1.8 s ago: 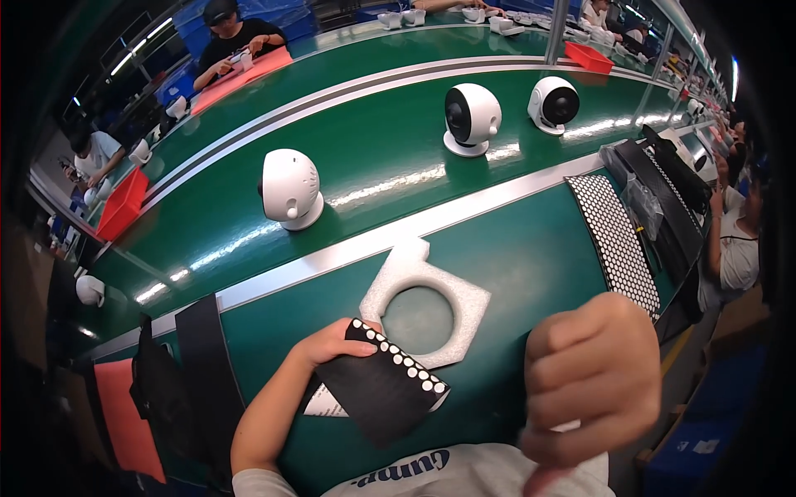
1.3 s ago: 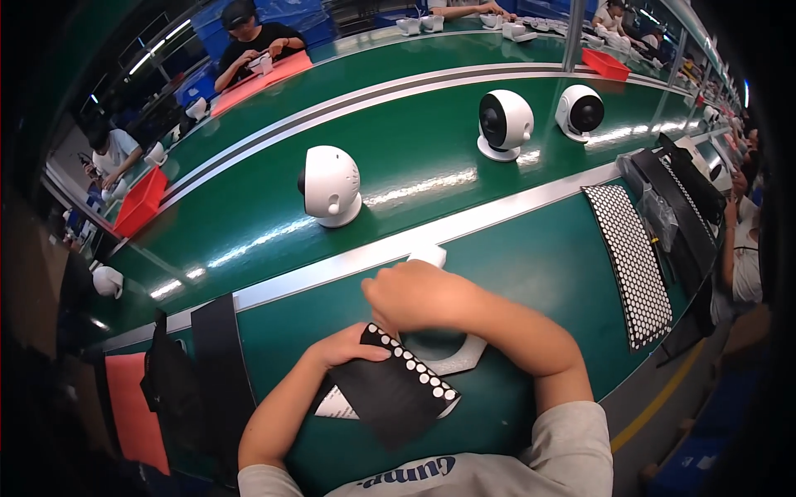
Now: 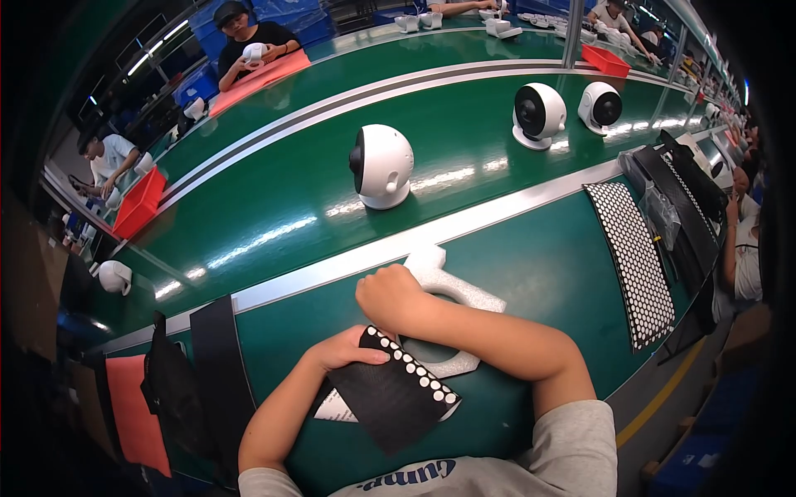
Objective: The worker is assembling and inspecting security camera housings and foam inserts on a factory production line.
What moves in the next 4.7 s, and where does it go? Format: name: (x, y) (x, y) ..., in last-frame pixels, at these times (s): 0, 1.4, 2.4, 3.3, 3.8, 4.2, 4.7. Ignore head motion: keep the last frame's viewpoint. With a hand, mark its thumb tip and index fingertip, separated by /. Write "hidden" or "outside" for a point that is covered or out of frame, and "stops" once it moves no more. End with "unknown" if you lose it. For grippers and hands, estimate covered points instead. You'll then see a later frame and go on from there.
black sheet with white adhesive dots: (391, 390) (375, 390) (369, 386) (370, 384) (347, 386) stops
left hand: (385, 360)/(394, 351) (369, 360)/(378, 352) (365, 359)/(376, 351) (363, 360)/(374, 346) (338, 355)/(342, 346) (342, 352)/(345, 344) (342, 352)/(349, 341)
right hand: (373, 305)/(378, 298) (359, 305)/(364, 302) (358, 306)/(362, 302) (360, 314)/(363, 305) (352, 318)/(344, 305) (367, 319)/(353, 308) (363, 318)/(348, 308)

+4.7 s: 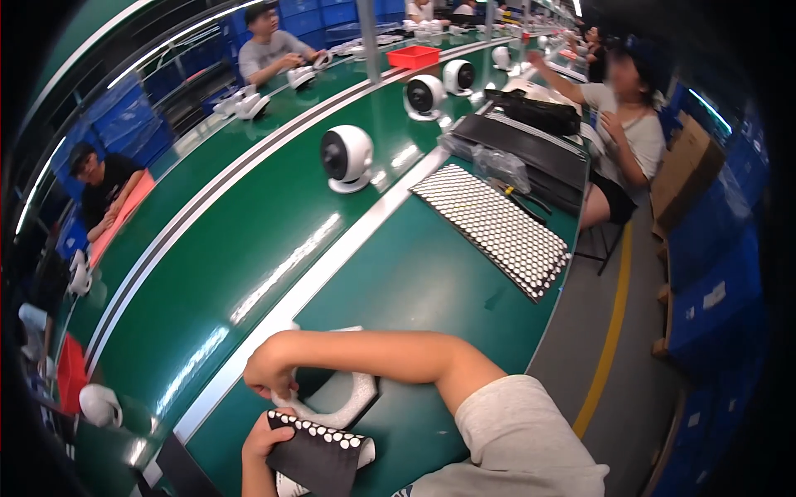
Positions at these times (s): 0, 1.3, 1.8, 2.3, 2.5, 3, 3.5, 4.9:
right hand: (292, 396)/(277, 394) (298, 404)/(295, 399) (298, 407)/(282, 405) (297, 406)/(285, 408) (296, 407)/(285, 409) (297, 408)/(287, 407) (296, 406)/(290, 403) (300, 411)/(291, 399)

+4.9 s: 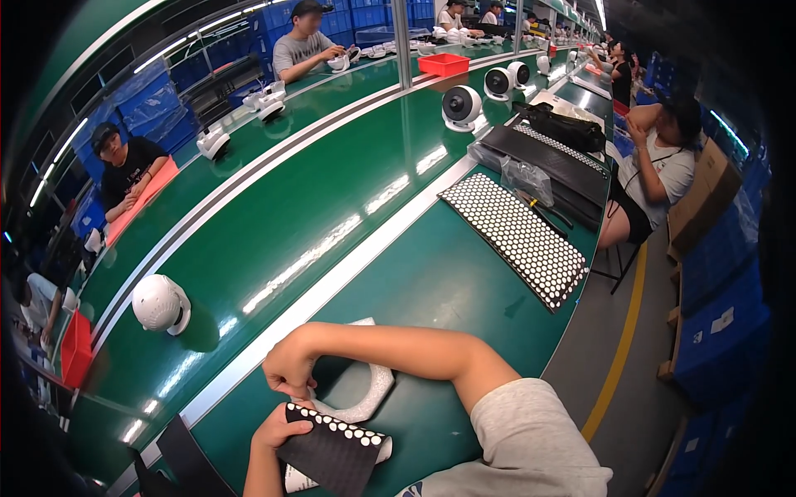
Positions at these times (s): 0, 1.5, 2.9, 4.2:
black sheet with white adhesive dots: (332, 450) (333, 450) (333, 451) (341, 436)
left hand: (311, 427)/(314, 418) (311, 428)/(314, 418) (311, 427)/(314, 418) (329, 415)/(337, 402)

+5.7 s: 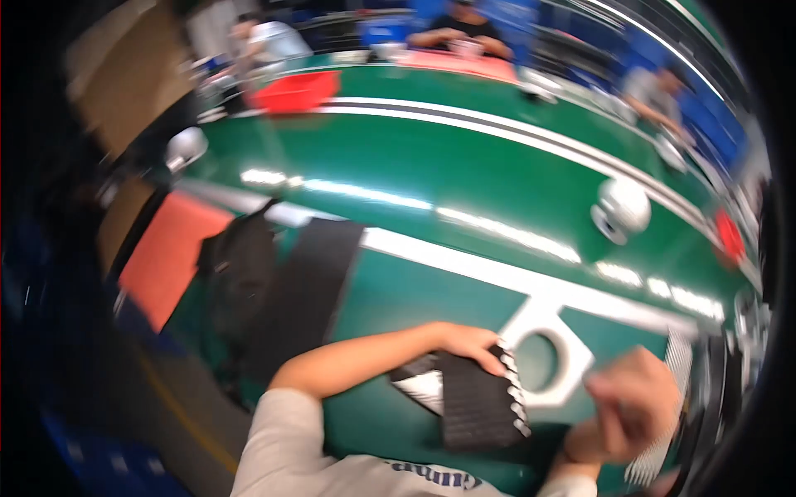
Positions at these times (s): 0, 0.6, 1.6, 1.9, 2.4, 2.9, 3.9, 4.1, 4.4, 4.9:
left hand: (496, 377)/(505, 373) (485, 371)/(485, 368) (487, 371)/(492, 369) (494, 373)/(500, 371) (489, 374)/(496, 366) (481, 369)/(485, 367) (483, 370)/(484, 367) unknown

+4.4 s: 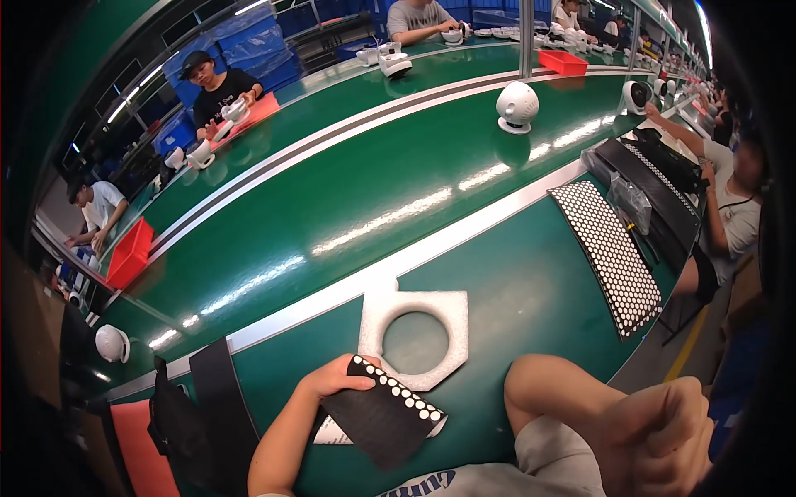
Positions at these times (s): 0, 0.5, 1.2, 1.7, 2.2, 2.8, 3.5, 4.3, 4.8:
black sheet with white adhesive dots: (379, 413) (380, 414) (380, 415) (375, 420) (377, 419) (378, 425) (378, 428) (282, 357) (293, 370)
left hand: (374, 388)/(377, 379) (374, 386)/(376, 382) (369, 391)/(381, 383) (363, 396)/(378, 385) (365, 393)/(382, 383) (366, 400)/(381, 390) (372, 400)/(383, 392) (251, 351)/(249, 347) (282, 366)/(271, 353)

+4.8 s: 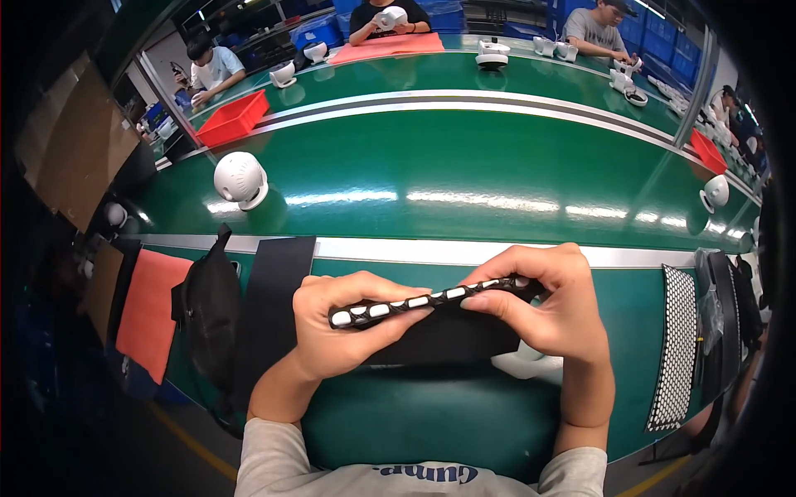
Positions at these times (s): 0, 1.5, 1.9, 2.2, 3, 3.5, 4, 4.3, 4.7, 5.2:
black sheet with white adhesive dots: (435, 321) (420, 304) (418, 290) (388, 296) (346, 292) (225, 320) (229, 325) (236, 338) (273, 359) (381, 396)
white security camera housing: (240, 180) (240, 180) (240, 180) (240, 180) (240, 180) (240, 180) (340, 166) (352, 163) (408, 239) (531, 338)
left hand: (415, 309)/(417, 291) (369, 273)/(362, 265) (374, 271)/(369, 222) (350, 274)/(337, 271) (318, 251)/(318, 244) (198, 269)/(199, 265) (189, 273)/(204, 264) (208, 290)/(218, 278) (273, 329)/(260, 304) (396, 366)/(395, 343)
right hand: (474, 298)/(474, 284) (498, 266)/(455, 251) (501, 240)/(469, 235) (439, 249)/(438, 219) (410, 274)/(404, 258) (368, 268)/(374, 271) (345, 209)/(346, 194) (344, 203)/(352, 203) (458, 201)/(431, 227) (549, 316)/(520, 312)

